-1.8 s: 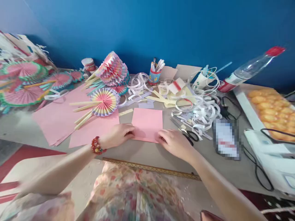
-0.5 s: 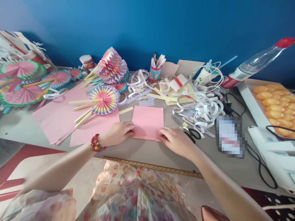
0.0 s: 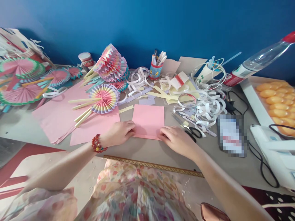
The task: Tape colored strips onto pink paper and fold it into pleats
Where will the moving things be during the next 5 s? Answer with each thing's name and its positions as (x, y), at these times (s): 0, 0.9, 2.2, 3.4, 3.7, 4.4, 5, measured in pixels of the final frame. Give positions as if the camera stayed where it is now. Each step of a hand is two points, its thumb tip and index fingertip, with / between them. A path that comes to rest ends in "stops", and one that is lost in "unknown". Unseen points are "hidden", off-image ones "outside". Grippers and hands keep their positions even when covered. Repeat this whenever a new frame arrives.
left hand: (135, 131)/(132, 134) (135, 131)/(131, 135) (132, 135)/(143, 134) (128, 139)/(139, 133) (131, 156)/(136, 133) (140, 163)/(146, 139) (138, 130)/(148, 122)
right hand: (161, 134)/(164, 139) (160, 134)/(164, 137) (159, 134)/(164, 136) (175, 140)/(160, 134) (174, 141)/(160, 134) (165, 146)/(159, 144) (161, 158)/(161, 152)

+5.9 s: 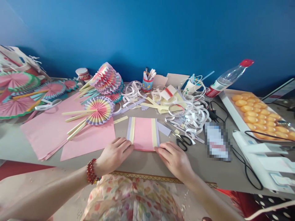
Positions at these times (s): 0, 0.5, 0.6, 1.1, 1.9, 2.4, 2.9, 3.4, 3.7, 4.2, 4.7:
left hand: (130, 149)/(133, 148) (131, 146)/(132, 148) (131, 146)/(131, 147) (130, 140)/(129, 144) (131, 139)/(129, 143) (130, 139)/(128, 143) (129, 139)/(128, 143) (129, 139)/(128, 144) (129, 139)/(128, 144) (129, 139)/(128, 143) (130, 140)/(130, 141)
right hand: (160, 150)/(157, 152) (157, 149)/(156, 150) (157, 148)/(156, 150) (155, 144)/(156, 147) (155, 142)/(156, 145) (155, 142)/(157, 145) (155, 142)/(157, 145) (156, 142)/(157, 146) (156, 143)/(158, 146) (155, 144)/(157, 146) (157, 144)/(155, 146)

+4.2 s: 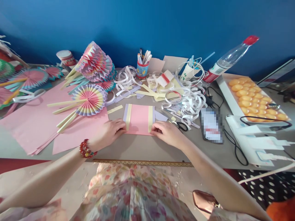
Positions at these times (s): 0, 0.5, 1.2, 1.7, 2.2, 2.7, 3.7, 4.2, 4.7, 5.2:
left hand: (124, 129)/(123, 133) (125, 129)/(125, 130) (124, 137)/(135, 133) (136, 154)/(141, 132) (132, 152)/(133, 132) (119, 136)/(125, 140) (134, 124)/(140, 118) (129, 134)/(131, 132) (129, 131)/(130, 133) (130, 128)/(128, 131)
right hand: (152, 132)/(154, 134) (153, 132)/(151, 134) (155, 138)/(149, 135) (157, 142)/(149, 136) (160, 141)/(150, 133) (155, 131)/(152, 132) (158, 127)/(150, 123) (157, 138)/(153, 138) (153, 133)/(153, 136) (149, 131)/(149, 134)

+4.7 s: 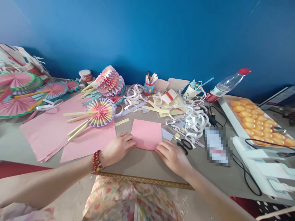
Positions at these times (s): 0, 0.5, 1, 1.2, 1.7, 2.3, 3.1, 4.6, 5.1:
left hand: (134, 144)/(135, 147) (136, 141)/(134, 144) (136, 139)/(134, 143) (135, 140)/(134, 142) (135, 140)/(132, 144) (134, 141)/(133, 145) (134, 141)/(132, 144) (132, 144)/(143, 143) (126, 146)/(138, 143)
right hand: (158, 149)/(157, 152) (153, 147)/(154, 149) (154, 143)/(153, 145) (154, 144)/(154, 145) (154, 144)/(154, 146) (155, 144)/(155, 146) (162, 146)/(162, 148) (160, 148)/(156, 149) (163, 149)/(157, 148)

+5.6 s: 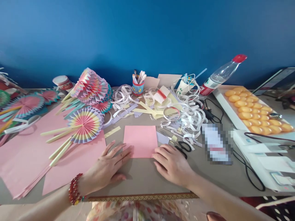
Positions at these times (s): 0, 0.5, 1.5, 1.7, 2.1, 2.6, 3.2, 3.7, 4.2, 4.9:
pink paper with yellow and lavender strips: (140, 141) (138, 140) (144, 147) (140, 146) (141, 147) (140, 146) (139, 144) stops
left hand: (127, 175)/(134, 153) (131, 175)/(139, 156) (135, 154)/(140, 149) (131, 158)/(137, 153) (127, 163)/(132, 158) (127, 161)/(127, 161) (127, 153)/(126, 158) (126, 152)/(125, 156) (128, 153)/(125, 157) (126, 154)/(125, 158)
right hand: (157, 160)/(153, 157) (154, 158)/(153, 157) (158, 162)/(150, 160) (156, 160)/(150, 157) (158, 161)/(154, 161) (156, 161)/(157, 163) (153, 154)/(155, 158) stops

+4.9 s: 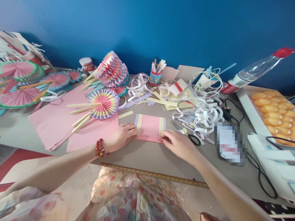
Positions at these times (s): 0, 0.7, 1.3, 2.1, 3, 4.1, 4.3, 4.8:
pink paper with yellow and lavender strips: (150, 128) (150, 128) (150, 128) (150, 128) (149, 127) (155, 123) (156, 130) (151, 131)
left hand: (137, 134)/(135, 138) (136, 135)/(144, 138) (137, 135)/(143, 138) (135, 138)/(144, 136) (130, 136)/(142, 134) (143, 131)/(150, 126) (143, 133)/(148, 131) (139, 141)/(140, 140)
right hand: (163, 138)/(164, 142) (165, 138)/(166, 141) (164, 139)/(166, 141) (164, 142)/(160, 142) (162, 141)/(162, 143) (164, 141)/(155, 134) (168, 140)/(162, 140) (164, 147)/(161, 148)

